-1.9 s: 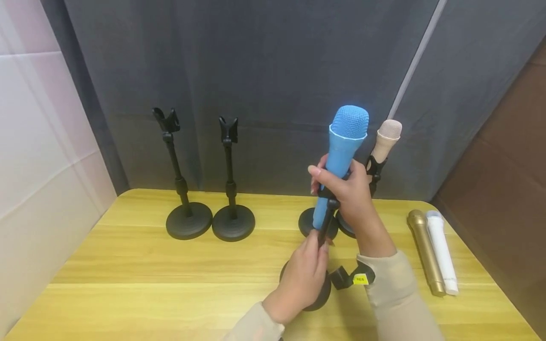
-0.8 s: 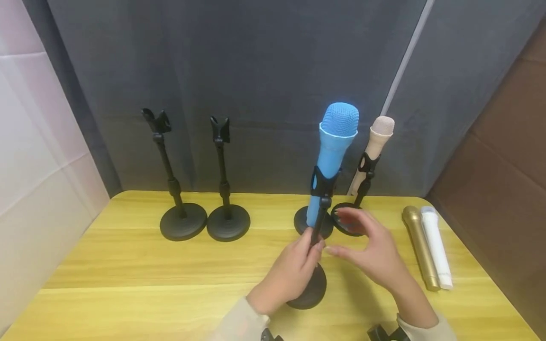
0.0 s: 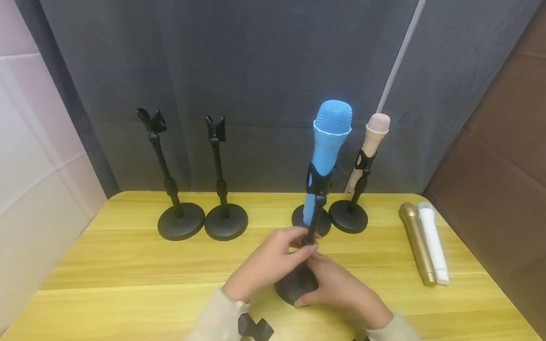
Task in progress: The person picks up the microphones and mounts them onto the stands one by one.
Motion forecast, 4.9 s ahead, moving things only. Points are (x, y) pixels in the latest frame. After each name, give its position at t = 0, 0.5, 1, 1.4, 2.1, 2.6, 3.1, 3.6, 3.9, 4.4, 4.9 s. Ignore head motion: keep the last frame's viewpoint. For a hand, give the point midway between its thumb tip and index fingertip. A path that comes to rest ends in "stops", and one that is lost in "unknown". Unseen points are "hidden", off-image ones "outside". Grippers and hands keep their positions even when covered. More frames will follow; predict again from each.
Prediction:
blue microphone: (322, 163) (323, 162) (322, 162) (323, 162) (323, 162) (322, 162) (322, 162) (317, 184) (317, 184) (317, 184) (310, 188)
left hand: (307, 242) (305, 243) (304, 246) (305, 246) (305, 247) (303, 243) (304, 241) (302, 240) (303, 239) (302, 229) (301, 233)

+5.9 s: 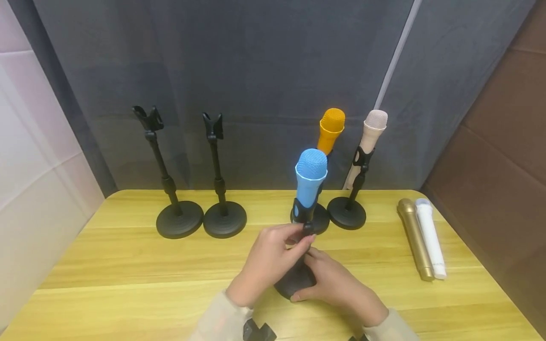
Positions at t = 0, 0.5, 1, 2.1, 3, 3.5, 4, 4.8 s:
blue microphone: (306, 196) (307, 196) (307, 196) (307, 196) (307, 195) (301, 193) (285, 176) (274, 156)
black microphone stand: (303, 253) (303, 253) (303, 253) (303, 252) (303, 250) (299, 247) (284, 226) (273, 197)
left hand: (301, 235) (299, 240) (299, 239) (301, 243) (282, 278) (277, 279) (264, 257) (257, 231)
right hand: (279, 270) (279, 270) (279, 269) (279, 270) (288, 276) (283, 275) (271, 257) (260, 230)

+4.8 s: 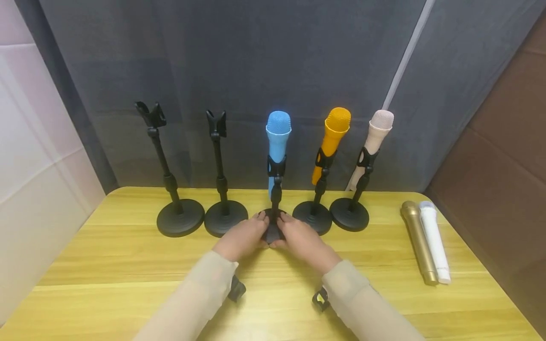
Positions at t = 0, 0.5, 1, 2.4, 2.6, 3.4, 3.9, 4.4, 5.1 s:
black microphone stand: (222, 182) (222, 182) (222, 182) (222, 182) (222, 182) (221, 183) (221, 183) (221, 185) (222, 195)
gold microphone: (419, 242) (419, 242) (419, 242) (419, 242) (419, 242) (420, 241) (420, 241) (418, 240) (413, 231)
white microphone: (434, 242) (434, 242) (434, 242) (434, 242) (434, 242) (440, 238) (459, 251) stops
left hand: (258, 231) (257, 221) (257, 225) (187, 192) (192, 187) (219, 172) (218, 177) (215, 182) (220, 189)
right hand: (262, 230) (260, 223) (270, 226) (393, 232) (402, 237) (400, 240) (402, 238) (401, 239) (397, 221)

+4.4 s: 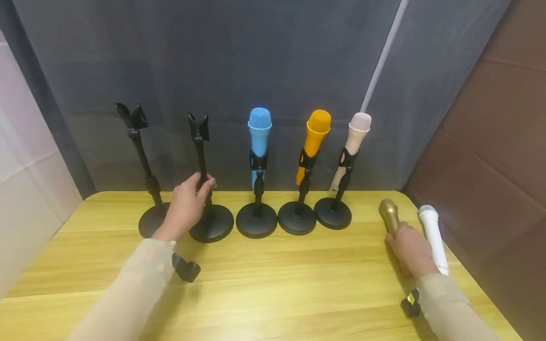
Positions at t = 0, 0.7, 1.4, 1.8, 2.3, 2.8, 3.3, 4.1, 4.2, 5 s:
black microphone stand: (206, 187) (207, 197) (217, 210) (231, 221) (253, 226) (279, 227) (295, 230) (302, 234) stops
gold microphone: (397, 236) (392, 227) (382, 221) (375, 222) (362, 220) (343, 212) (344, 201) (346, 181) (344, 174) (311, 149)
left hand: (199, 184) (205, 191) (215, 205) (230, 215) (251, 223) (275, 229) (291, 231) (298, 236) stops
right hand: (381, 236) (378, 219) (363, 209) (358, 208) (344, 210) (322, 204) (318, 195) (320, 171) (320, 164) (289, 139)

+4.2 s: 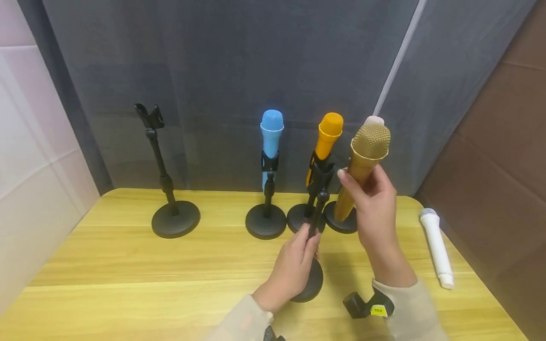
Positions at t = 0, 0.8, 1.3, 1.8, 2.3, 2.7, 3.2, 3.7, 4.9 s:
gold microphone: (357, 177) (324, 152) (320, 160) (322, 159) (320, 162) (320, 164) (320, 167) (321, 171) (322, 171)
right hand: (331, 167) (302, 141) (291, 155) (290, 157) (288, 159) (286, 163) (289, 163) (295, 160) (302, 251)

